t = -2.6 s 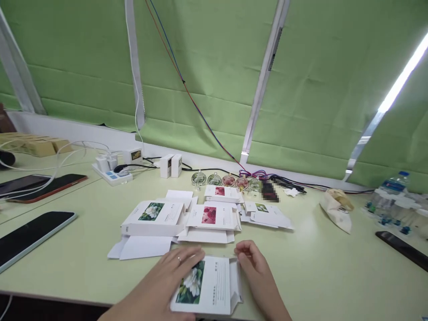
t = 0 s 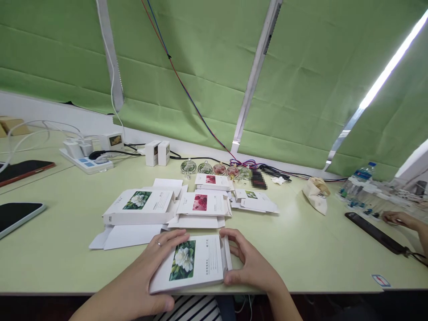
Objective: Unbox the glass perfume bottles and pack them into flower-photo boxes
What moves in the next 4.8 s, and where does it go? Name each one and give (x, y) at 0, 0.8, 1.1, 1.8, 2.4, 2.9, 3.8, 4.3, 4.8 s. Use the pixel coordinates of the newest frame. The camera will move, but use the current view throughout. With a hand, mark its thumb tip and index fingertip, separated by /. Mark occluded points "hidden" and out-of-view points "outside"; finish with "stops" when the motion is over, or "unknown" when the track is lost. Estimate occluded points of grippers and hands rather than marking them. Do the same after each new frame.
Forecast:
small white box with gardenia photo: (191, 263) (191, 262) (190, 262) (189, 264) (191, 264) (190, 264) (190, 263) (233, 242) (258, 231)
left hand: (171, 295)/(185, 237) (173, 288)/(186, 237) (171, 288)/(184, 236) (169, 292)/(184, 238) (173, 292)/(185, 237) (172, 291)/(185, 238) (172, 293)/(185, 238) (155, 277)/(175, 229) (170, 275)/(180, 235)
right hand: (224, 288)/(221, 235) (229, 291)/(219, 234) (229, 277)/(220, 236) (222, 274)/(220, 238) (221, 294)/(220, 239) (222, 300)/(219, 238) (223, 275)/(218, 237) (247, 275)/(242, 224) (253, 256)/(253, 228)

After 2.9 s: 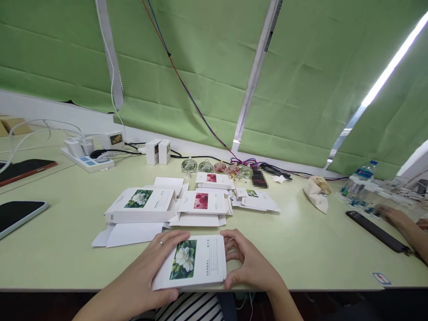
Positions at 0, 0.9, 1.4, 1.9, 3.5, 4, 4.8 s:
small white box with gardenia photo: (191, 261) (191, 261) (234, 240) (259, 229) stops
plain white cardboard insert: (169, 184) (169, 184) (169, 184) (169, 184) (169, 184) (167, 183) (186, 273)
left hand: (174, 288)/(186, 236) (174, 290)/(187, 236) (157, 274)/(176, 227) (172, 273)/(182, 233) unknown
right hand: (223, 297)/(220, 237) (225, 273)/(219, 235) (248, 273)/(243, 223) (253, 254)/(253, 226) (207, 265)/(203, 260) (207, 265)/(203, 258) (198, 303)/(202, 239)

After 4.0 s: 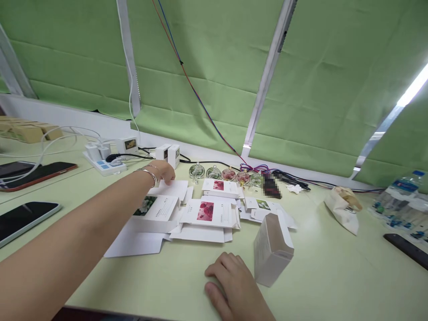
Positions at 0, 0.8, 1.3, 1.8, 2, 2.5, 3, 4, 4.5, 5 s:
small white box with gardenia photo: (272, 250) (272, 250) (272, 250) (272, 250) (272, 250) (272, 250) (272, 250) (272, 250) (270, 250) (265, 267)
plain white cardboard insert: (171, 189) (182, 301) (184, 289) (190, 284) (188, 285) (187, 283) (185, 281) (174, 246) (195, 245) (270, 224)
left hand: (184, 165)/(182, 166) (178, 265)/(190, 252) outside/(183, 268) (174, 311)/(185, 248) (173, 310)/(185, 249) (176, 305)/(187, 248) (173, 309)/(181, 241) (197, 263)/(192, 233) (215, 286)/(218, 231) (277, 274)/(265, 213)
right hand: (209, 288)/(204, 279) outside/(205, 255) (201, 309)/(207, 256) outside/(215, 244) outside/(214, 244) outside/(214, 251) outside/(214, 252) outside/(188, 315) (274, 264)/(294, 221) unknown

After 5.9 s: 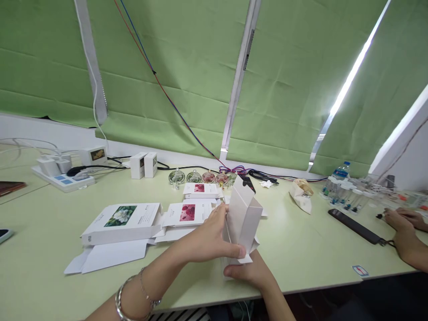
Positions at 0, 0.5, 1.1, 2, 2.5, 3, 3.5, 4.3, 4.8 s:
small white box with gardenia photo: (237, 263) (235, 258) (236, 253) (237, 250) (236, 252) (236, 251) (235, 256) (237, 248) (236, 243)
plain white cardboard insert: (243, 218) (242, 213) (241, 215) (245, 204) (247, 211) (246, 211) (255, 204) (246, 228) (240, 227)
left hand: (245, 255)/(237, 213) (244, 248)/(238, 215) (249, 227)/(227, 181) (257, 224)/(249, 170) (256, 239)/(251, 176) (252, 233)/(251, 175) (264, 231)/(248, 177) (254, 209)/(261, 207) (243, 228)/(240, 234)
right hand: (225, 272)/(227, 223) (224, 266)/(226, 223) (222, 264)/(234, 217) (223, 264)/(233, 217) (222, 265)/(230, 220) (222, 265)/(233, 217) (221, 263)/(226, 227) (222, 264)/(239, 212) (221, 262)/(249, 212)

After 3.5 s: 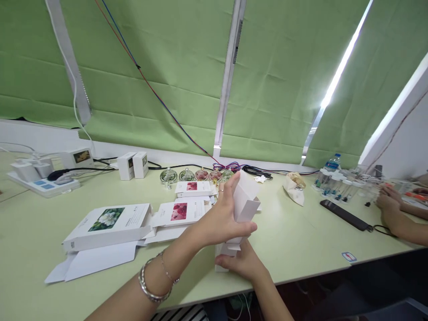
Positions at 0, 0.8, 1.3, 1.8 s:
small white box with gardenia photo: (228, 252) (229, 245) (229, 240) (241, 231)
plain white cardboard insert: (245, 200) (234, 224) (231, 224) (242, 221)
left hand: (254, 227)/(238, 173) (242, 205)/(250, 203) (233, 225)/(231, 231) (231, 233)/(232, 234)
right hand: (213, 261)/(218, 224) (213, 262)/(231, 209) (212, 260)/(241, 208) (231, 242)/(238, 211)

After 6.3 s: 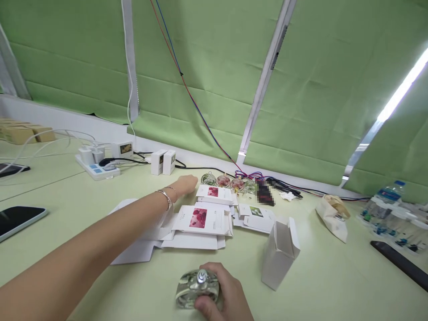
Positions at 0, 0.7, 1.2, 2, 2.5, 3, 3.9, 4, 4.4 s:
small silver spray nozzle: hidden (194, 260) (200, 277) (201, 274) (199, 279) hidden hidden hidden hidden
left hand: (201, 187)/(200, 185) (194, 255)/(199, 253) (198, 271)/(212, 269) (206, 273)/(207, 265) (204, 270)/(207, 270) (201, 272)/(209, 274) (202, 274)/(206, 279) (201, 276)/(205, 280) (201, 277)/(208, 275)
right hand: (196, 305)/(197, 276) (197, 290)/(198, 269) (198, 292)/(197, 264) (209, 297)/(202, 266) (207, 297)/(200, 264) (204, 297)/(196, 265) stops

